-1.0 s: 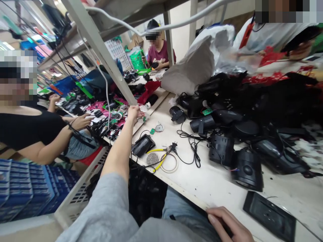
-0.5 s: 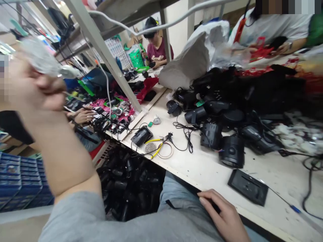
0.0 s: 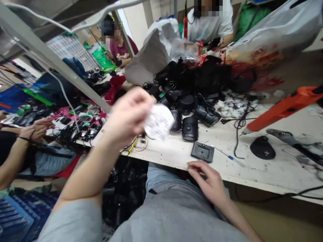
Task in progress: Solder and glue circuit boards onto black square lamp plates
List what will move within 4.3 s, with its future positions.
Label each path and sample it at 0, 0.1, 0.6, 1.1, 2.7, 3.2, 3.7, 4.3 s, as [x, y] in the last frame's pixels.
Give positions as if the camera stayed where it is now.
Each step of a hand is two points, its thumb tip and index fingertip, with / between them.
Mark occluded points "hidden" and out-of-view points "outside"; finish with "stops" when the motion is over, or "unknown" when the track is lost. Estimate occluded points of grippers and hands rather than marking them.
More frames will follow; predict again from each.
white LED circuit board: [168, 135] [182, 143] [203, 153] stops
gray and black soldering iron: [300, 145] [300, 145] [300, 145] [300, 145] hidden [248, 189] [240, 182] [236, 180]
right hand: [190, 167]/[188, 165] [198, 161]/[199, 150] [197, 155]/[200, 146] [205, 151]/[202, 146] unknown

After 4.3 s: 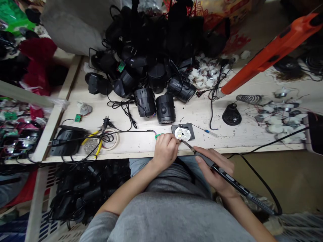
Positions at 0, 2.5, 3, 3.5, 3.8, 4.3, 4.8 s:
gray and black soldering iron: [223, 173] hidden hidden hidden [232, 173] [231, 167] [234, 172]
small white motor with wires: hidden [208, 77] [181, 104] hidden hidden hidden hidden
left hand: [176, 141]/[178, 144] [208, 80]/[207, 82] [190, 78]/[183, 86] [150, 131]/[150, 131] [154, 149]/[152, 137] [139, 142]/[139, 143] [178, 144]/[176, 144]

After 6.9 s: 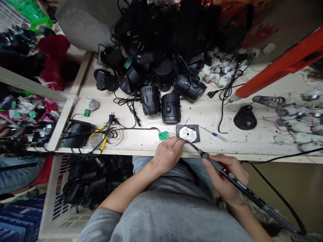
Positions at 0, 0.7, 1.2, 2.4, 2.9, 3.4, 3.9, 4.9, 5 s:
gray and black soldering iron: [226, 173] [235, 178] [239, 179] [225, 173] [223, 174] [234, 180] outside [301, 122] [301, 122]
left hand: [182, 144]/[181, 147] [182, 144]/[182, 147] [180, 142]/[181, 144] [181, 141]/[180, 144] [181, 141]/[180, 144] [180, 141]/[180, 144] [178, 141]/[181, 143] [178, 146]/[175, 135] [183, 146]/[183, 133]
right hand: [205, 157]/[210, 157] [211, 161]/[216, 161] [214, 161]/[221, 161] [203, 158]/[209, 158] [203, 158]/[207, 159] [210, 162]/[214, 161] [290, 142]/[309, 147] [191, 143]/[192, 133] [191, 142]/[190, 131]

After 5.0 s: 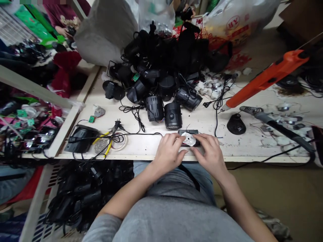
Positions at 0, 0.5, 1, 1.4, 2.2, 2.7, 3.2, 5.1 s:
white LED circuit board: [189, 139] [178, 138] [177, 141] [185, 142] [179, 141] [183, 144] stops
black square lamp plate: [189, 138] [188, 138] [180, 147] [181, 140] [178, 140] [182, 144] stops
small white motor with wires: hidden hidden hidden hidden [170, 143] [175, 142] [178, 142] [182, 141]
left hand: [186, 149]/[185, 137] [179, 140]/[180, 138] [179, 143]/[174, 136] [174, 153]/[174, 142] [176, 147]/[171, 138] [181, 145]/[189, 140] [182, 145]/[185, 137] [176, 143]/[181, 132]
right hand: [192, 145]/[191, 136] [194, 145]/[194, 129] [184, 146]/[184, 136] [190, 139]/[187, 137] [184, 139]/[183, 138] [188, 137]/[185, 138] [187, 138]/[186, 139] [231, 90]/[264, 77]

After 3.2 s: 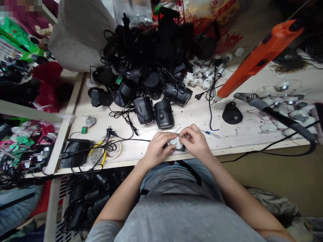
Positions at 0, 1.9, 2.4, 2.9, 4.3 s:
orange electric screwdriver: [256, 61] [255, 62] [244, 93] [228, 134] [216, 168]
left hand: [176, 145]/[178, 137] [169, 145]/[172, 132] [91, 162]/[92, 161] [94, 155]/[95, 155] [173, 159]/[173, 160]
right hand: [181, 137]/[180, 138] [220, 80]/[253, 60] unknown

